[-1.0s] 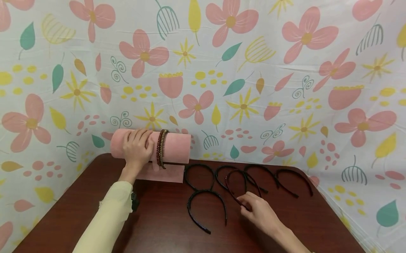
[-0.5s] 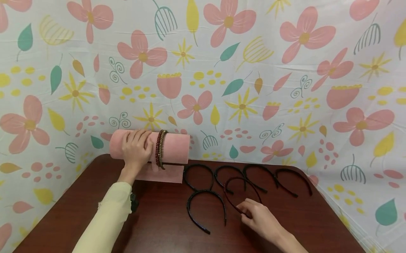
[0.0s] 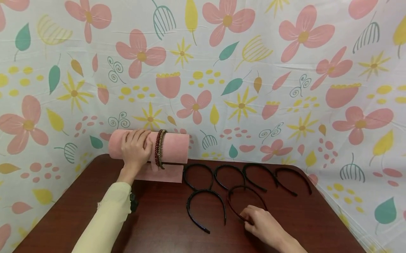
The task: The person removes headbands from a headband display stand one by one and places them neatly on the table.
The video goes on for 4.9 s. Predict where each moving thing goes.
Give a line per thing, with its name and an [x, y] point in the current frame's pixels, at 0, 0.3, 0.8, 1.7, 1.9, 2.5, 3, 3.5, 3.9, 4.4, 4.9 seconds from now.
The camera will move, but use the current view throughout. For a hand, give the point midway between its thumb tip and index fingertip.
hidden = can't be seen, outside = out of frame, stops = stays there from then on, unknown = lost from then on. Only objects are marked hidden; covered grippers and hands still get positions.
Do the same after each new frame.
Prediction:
thin dark red headband: [247, 202] [249, 206] [246, 206] [242, 205] [240, 206] [236, 207] [234, 207] stops
glossy blue-black headband: [206, 209] [206, 209] [206, 209] [204, 210] [201, 210] [198, 209] [195, 208] stops
right hand: [249, 222] [249, 227] [245, 225] [239, 223] [237, 224] [232, 224] [228, 222] [229, 198] [224, 187] [213, 179] [203, 172]

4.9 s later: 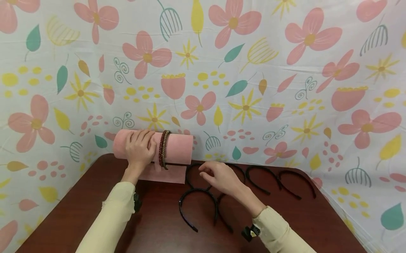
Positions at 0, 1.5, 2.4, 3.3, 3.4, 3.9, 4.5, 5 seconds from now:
gold beaded headband: [166, 149] [166, 149] [165, 149] [166, 148] [168, 148] [175, 149] [187, 149] [206, 152]
right hand: [206, 173] [178, 165] [169, 166] [174, 167] [177, 167] [187, 167] [198, 168] [211, 170]

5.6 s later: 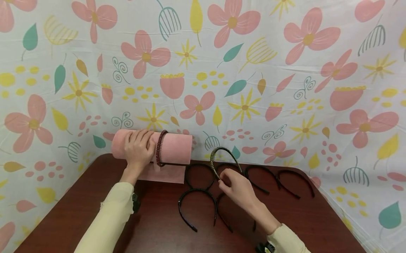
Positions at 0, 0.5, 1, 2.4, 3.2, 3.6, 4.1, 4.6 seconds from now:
gold beaded headband: [225, 164] [244, 174] [257, 180] [273, 194] [275, 203] [276, 206] [281, 209] [274, 207]
right hand: [227, 181] [241, 191] [252, 197] [265, 207] [267, 214] [268, 217] [271, 220] [265, 217]

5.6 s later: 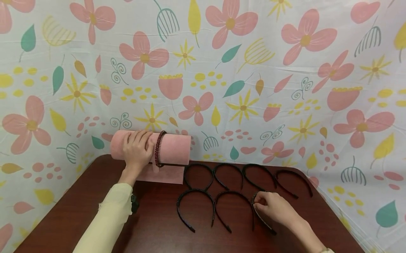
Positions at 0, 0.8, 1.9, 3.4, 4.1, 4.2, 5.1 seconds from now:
right hand: [261, 206] [243, 195] [223, 186] [191, 165] [174, 157] [171, 156] [160, 148]

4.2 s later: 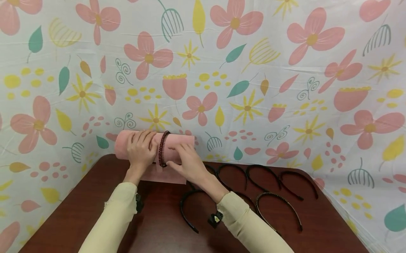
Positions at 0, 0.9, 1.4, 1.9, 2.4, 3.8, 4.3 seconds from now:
red beaded headband: [162, 149] [162, 149] [162, 149] [172, 149] [185, 149] [216, 155] [235, 162]
right hand: [175, 156] [164, 149] [166, 150] [175, 149] [187, 148] [217, 150] [235, 157]

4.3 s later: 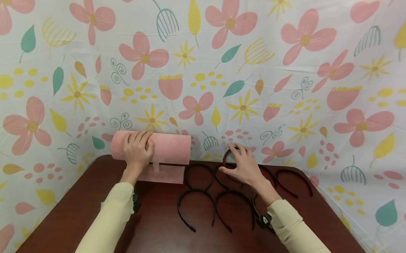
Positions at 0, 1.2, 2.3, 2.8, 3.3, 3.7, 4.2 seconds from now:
red beaded headband: [231, 161] [290, 195] [303, 207] [310, 212] stops
right hand: [231, 156] [282, 181] [296, 192] [301, 194] [300, 197] [299, 195] [296, 192]

